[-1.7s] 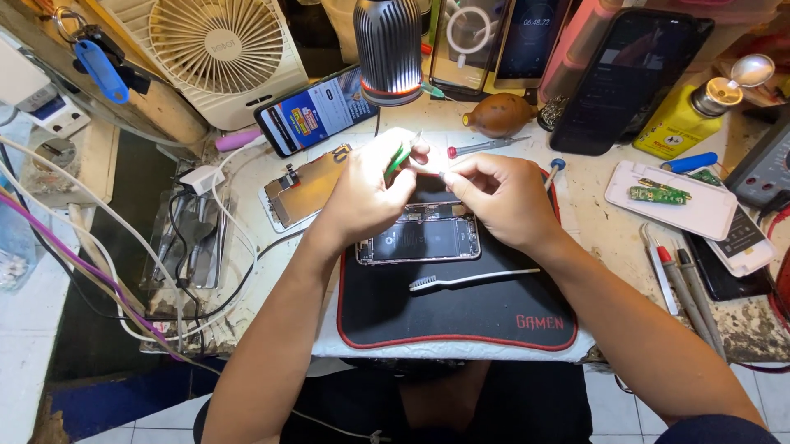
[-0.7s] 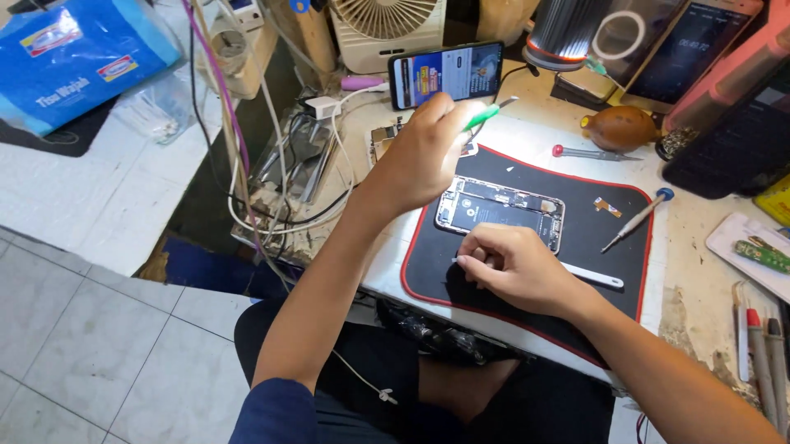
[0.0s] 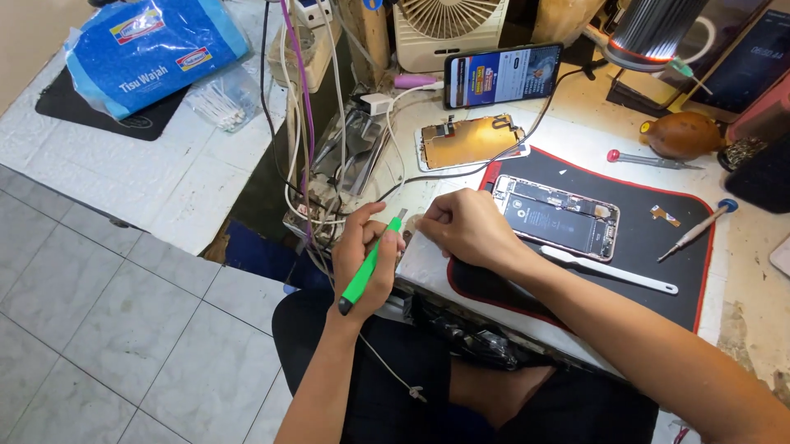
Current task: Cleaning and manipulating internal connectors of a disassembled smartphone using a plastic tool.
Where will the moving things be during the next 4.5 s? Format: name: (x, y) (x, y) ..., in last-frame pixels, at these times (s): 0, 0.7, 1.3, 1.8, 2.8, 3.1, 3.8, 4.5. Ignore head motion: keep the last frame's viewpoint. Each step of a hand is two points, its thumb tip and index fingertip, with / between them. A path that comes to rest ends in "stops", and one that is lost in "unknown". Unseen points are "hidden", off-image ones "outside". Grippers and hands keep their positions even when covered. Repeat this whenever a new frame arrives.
green utility knife: (372, 264) (369, 257) (392, 267) (390, 265) (409, 270) (408, 269) (408, 267) (401, 269)
left hand: (387, 231)/(389, 212) (388, 229)/(389, 224) (412, 233)/(408, 229) (409, 233)/(408, 233) (411, 238)/(417, 240) (411, 236)/(417, 237) (413, 237)/(413, 236) (412, 237)/(408, 240)
right hand: (429, 224)/(428, 230) (429, 231)/(428, 234) (419, 249)/(415, 221) (419, 246)/(421, 232) (421, 240)/(428, 240) (423, 240)/(430, 241) (423, 239)/(426, 234) (424, 245)/(419, 234)

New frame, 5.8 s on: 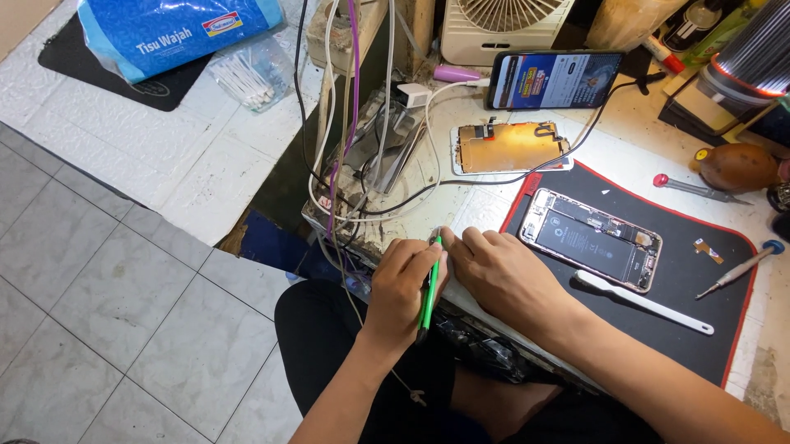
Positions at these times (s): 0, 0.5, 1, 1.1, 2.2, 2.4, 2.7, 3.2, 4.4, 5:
green utility knife: (432, 282) (419, 285) (423, 290) (426, 289) (421, 284) (420, 284) (421, 284) (429, 289) (395, 287) (407, 281)
tiny metal phone connector part: hidden hidden hidden hidden hidden hidden hidden hidden (438, 235) (456, 231)
left hand: (445, 252)/(443, 252) (442, 250)/(435, 256) (445, 257)/(440, 252) (446, 255)/(442, 252) (442, 251)/(437, 251) (441, 252)/(437, 252) (440, 252)/(434, 251) (442, 253)/(438, 256) (413, 250)/(411, 246) (423, 271)/(412, 231)
right hand: (459, 264)/(457, 252) (457, 262)/(447, 242) (466, 255)/(449, 235) (462, 259)/(447, 236) (460, 262)/(451, 245) (463, 261)/(451, 244) (462, 263)/(448, 245) (458, 265)/(459, 256) (451, 251)/(448, 241) (468, 233)/(467, 232)

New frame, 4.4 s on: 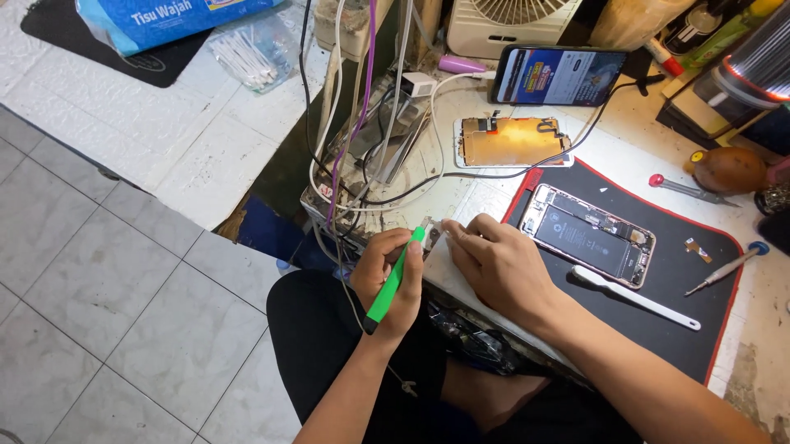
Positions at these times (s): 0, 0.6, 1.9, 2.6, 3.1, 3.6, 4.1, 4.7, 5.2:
green utility knife: (395, 277) (408, 272) (386, 274) (401, 264) (407, 264) (409, 259) (410, 258) stops
tiny metal phone connector part: (437, 227) (455, 223) hidden hidden hidden hidden hidden hidden hidden
left hand: (414, 240)/(411, 237) (424, 262)/(414, 222) (394, 278)/(391, 265) (404, 280)/(397, 252) (406, 284)/(403, 254) (404, 287)/(402, 257) (401, 289)/(404, 257) (414, 289)/(405, 255) (417, 287)/(404, 251)
right hand: (450, 244)/(447, 234) (467, 226)/(466, 225) (430, 256)/(435, 257) (422, 250)/(421, 245) (421, 250)/(421, 246) (419, 250)/(421, 248) (417, 248)/(420, 246) (426, 247)/(425, 257) (424, 246)/(418, 251)

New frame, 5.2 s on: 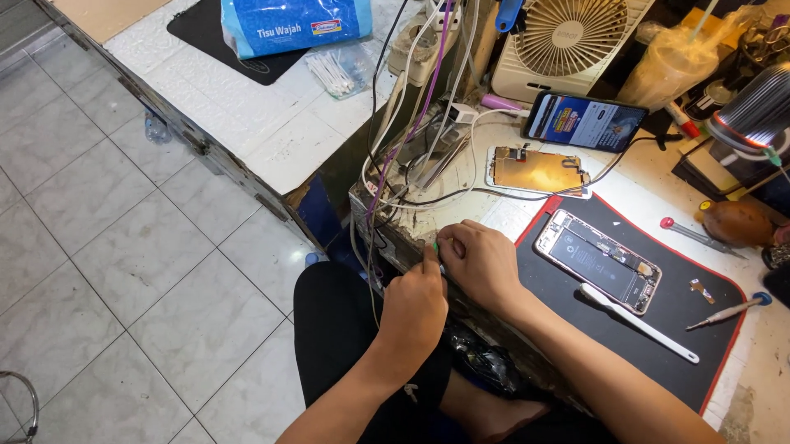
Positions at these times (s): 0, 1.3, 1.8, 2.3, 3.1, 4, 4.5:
left hand: (435, 279)/(429, 245) (432, 270)/(429, 246) (431, 267)/(426, 248) (429, 271)/(431, 248) (423, 281)/(428, 249) (425, 277)/(428, 251) (423, 277)/(428, 262)

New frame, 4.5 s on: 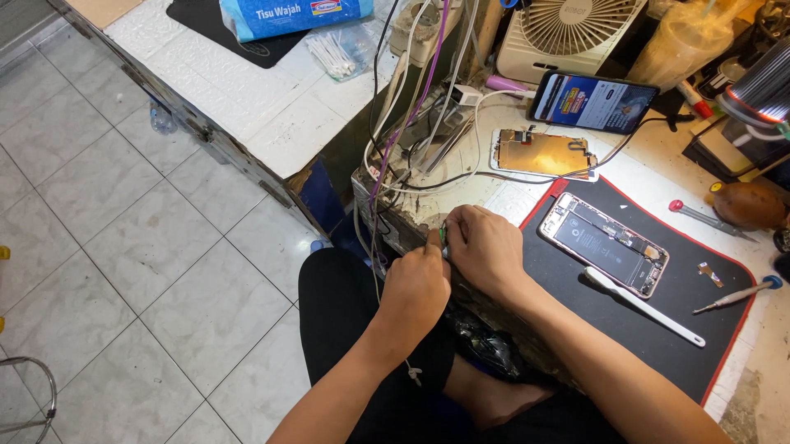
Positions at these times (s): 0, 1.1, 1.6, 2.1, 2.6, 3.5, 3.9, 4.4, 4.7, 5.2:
green utility knife: (442, 237) (445, 233) (445, 232) (443, 238) (444, 237) (446, 235) (446, 236) (446, 245) (434, 253) (424, 228)
left hand: (427, 262)/(432, 247) (438, 254)/(430, 249) (435, 254)/(429, 240) (430, 259)/(430, 233) (434, 263)/(430, 257) (435, 269)/(430, 249) (438, 259)/(430, 269) (436, 266)/(433, 245) (439, 251)/(437, 227) (446, 225)/(451, 227)

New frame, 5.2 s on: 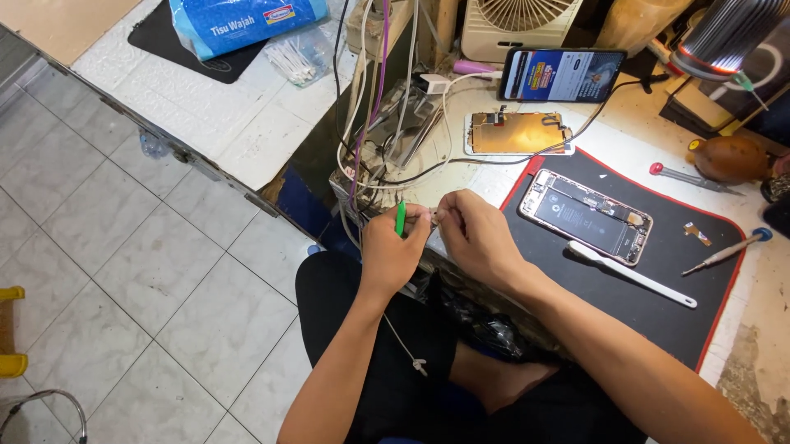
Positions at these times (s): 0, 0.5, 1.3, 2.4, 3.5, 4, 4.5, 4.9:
green utility knife: (400, 222) (403, 220) (422, 227) (543, 162) (622, 146) (613, 141) (615, 135) (604, 118)
tiny metal phone connector part: (433, 216) (436, 217) hidden (612, 173) hidden hidden hidden hidden
left hand: (421, 217)/(427, 218) (426, 221)/(435, 227) (444, 217)/(446, 223) (536, 180)/(522, 180) (634, 163)/(625, 177) (630, 168)/(620, 186) (635, 160)/(628, 178) (626, 125)/(613, 144)
right hand: (444, 214)/(444, 216) (441, 219)/(437, 211) (455, 204)/(455, 201) (631, 167)/(621, 170) unknown

